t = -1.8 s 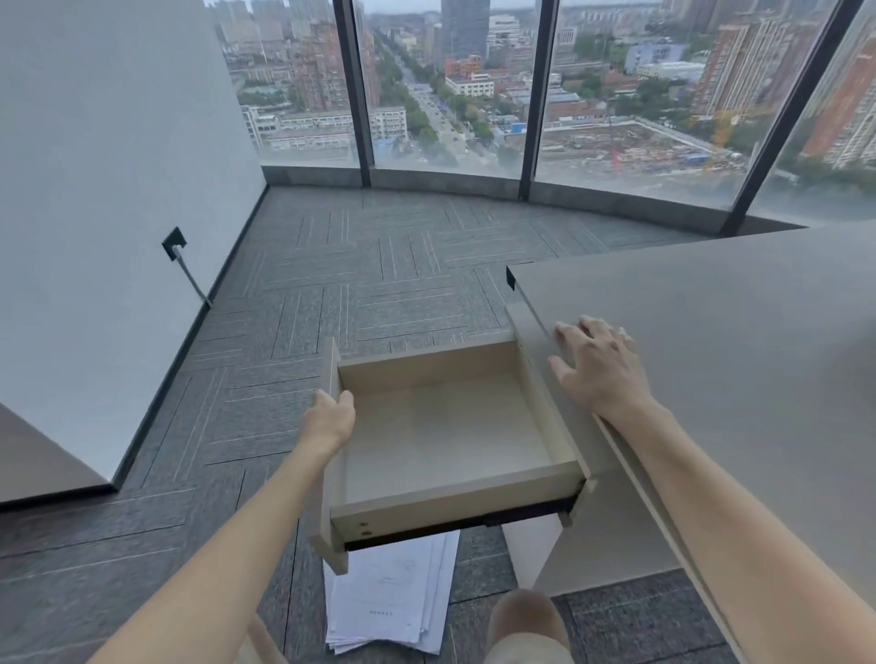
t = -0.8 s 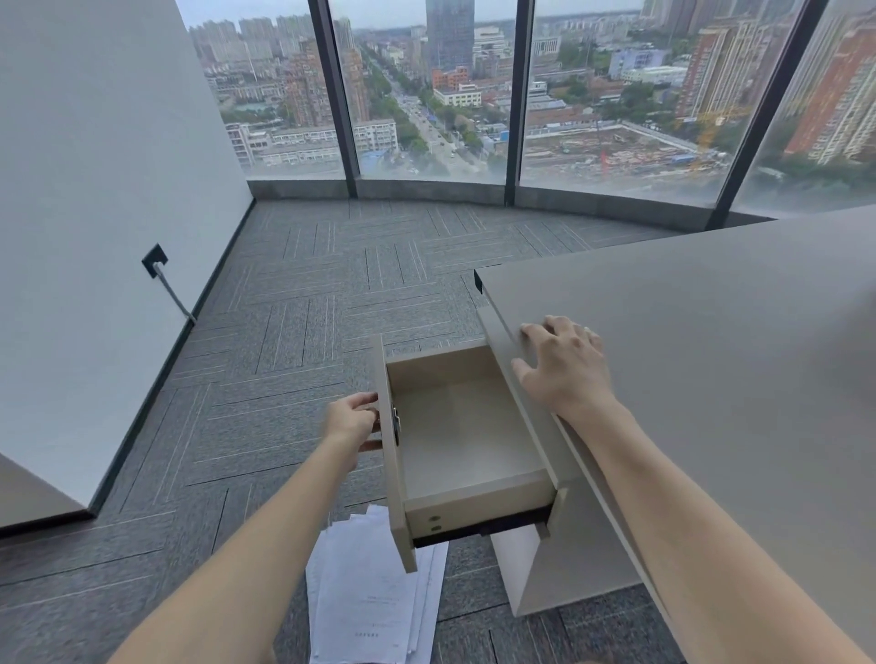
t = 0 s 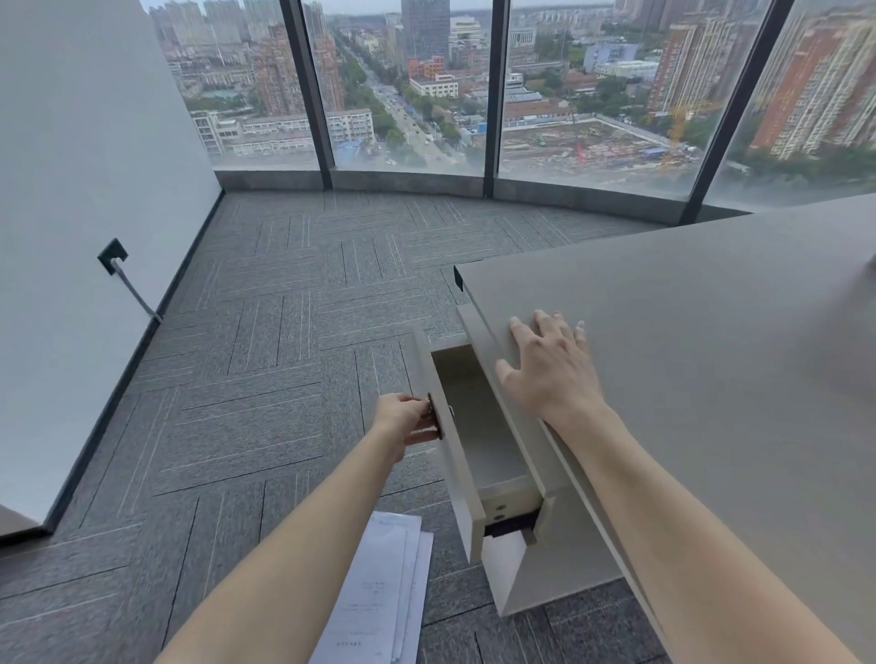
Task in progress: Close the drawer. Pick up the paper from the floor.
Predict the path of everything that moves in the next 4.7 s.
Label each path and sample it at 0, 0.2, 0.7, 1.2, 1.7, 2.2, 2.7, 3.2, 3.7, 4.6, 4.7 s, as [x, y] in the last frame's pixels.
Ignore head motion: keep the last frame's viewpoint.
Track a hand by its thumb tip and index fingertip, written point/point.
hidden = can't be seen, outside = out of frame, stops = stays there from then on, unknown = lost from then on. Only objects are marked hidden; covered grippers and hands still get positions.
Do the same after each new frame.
beige wooden drawer: [468, 438] [474, 433] [492, 418] stops
left hand: [429, 409]/[433, 408] [448, 406]/[449, 408] [475, 396]/[475, 400] [483, 393]/[482, 397] [477, 397]/[478, 403] [467, 385]/[477, 403] [359, 430]/[352, 435] [205, 541]/[207, 532] [229, 549]/[224, 554] [296, 593]/[285, 593] [297, 591]/[281, 590]
right hand: [501, 359]/[517, 318] [501, 358]/[515, 317] [502, 359]/[516, 318] [503, 358]/[515, 320] [504, 358]/[515, 320] [503, 361]/[516, 321] [479, 386]/[496, 370] [273, 536]/[300, 485] [299, 540]/[326, 521] [390, 569]/[406, 564] [388, 574]/[410, 559]

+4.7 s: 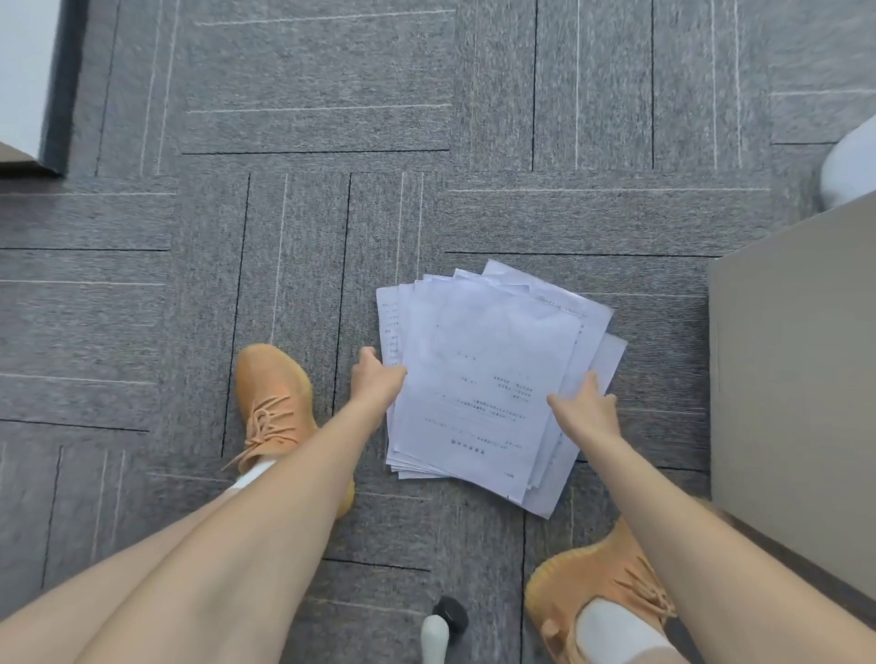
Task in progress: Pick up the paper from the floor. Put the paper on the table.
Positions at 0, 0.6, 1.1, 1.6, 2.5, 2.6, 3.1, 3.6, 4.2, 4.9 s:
stack of white printed papers: [489, 386] [491, 379] [491, 375] [484, 373] [488, 378] [489, 354] hidden hidden hidden hidden
left hand: [402, 369]/[378, 354] [410, 365]/[402, 349] [420, 357]/[415, 344] [434, 372]/[422, 360] [439, 357]/[451, 363] [432, 341]/[448, 350] unknown
right hand: [552, 396]/[584, 375] [547, 381]/[589, 358] [513, 391]/[550, 358] [498, 395]/[541, 363] [543, 377]/[540, 380] [550, 363]/[551, 363] unknown

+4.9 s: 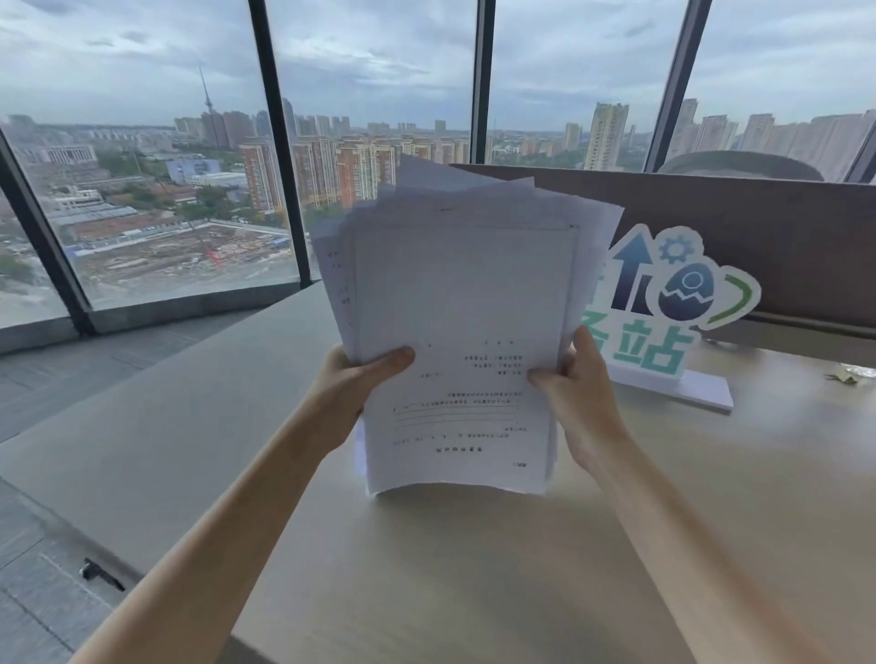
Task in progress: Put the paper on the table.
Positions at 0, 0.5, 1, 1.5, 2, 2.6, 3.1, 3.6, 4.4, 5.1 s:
stack of white printed papers: [461, 335] [449, 334] [452, 365] [475, 329] [473, 351] [474, 324] [465, 347] [397, 411] [336, 373] [329, 347]
left hand: [412, 357]/[415, 348] [394, 356]/[398, 340] [393, 350]/[407, 350] [427, 330]/[429, 328] [428, 357]/[434, 357] [432, 364]/[434, 361] [428, 391]/[430, 394] [334, 403]/[343, 408] [268, 374]/[280, 367] [267, 339]/[277, 323]
right hand: [543, 386]/[542, 350] [526, 366]/[532, 326] [514, 359]/[535, 317] [528, 339]/[550, 303] [526, 357]/[534, 329] [529, 364]/[532, 333] [521, 383]/[523, 369] [455, 388]/[442, 398] [392, 378]/[381, 369] [370, 357]/[373, 344]

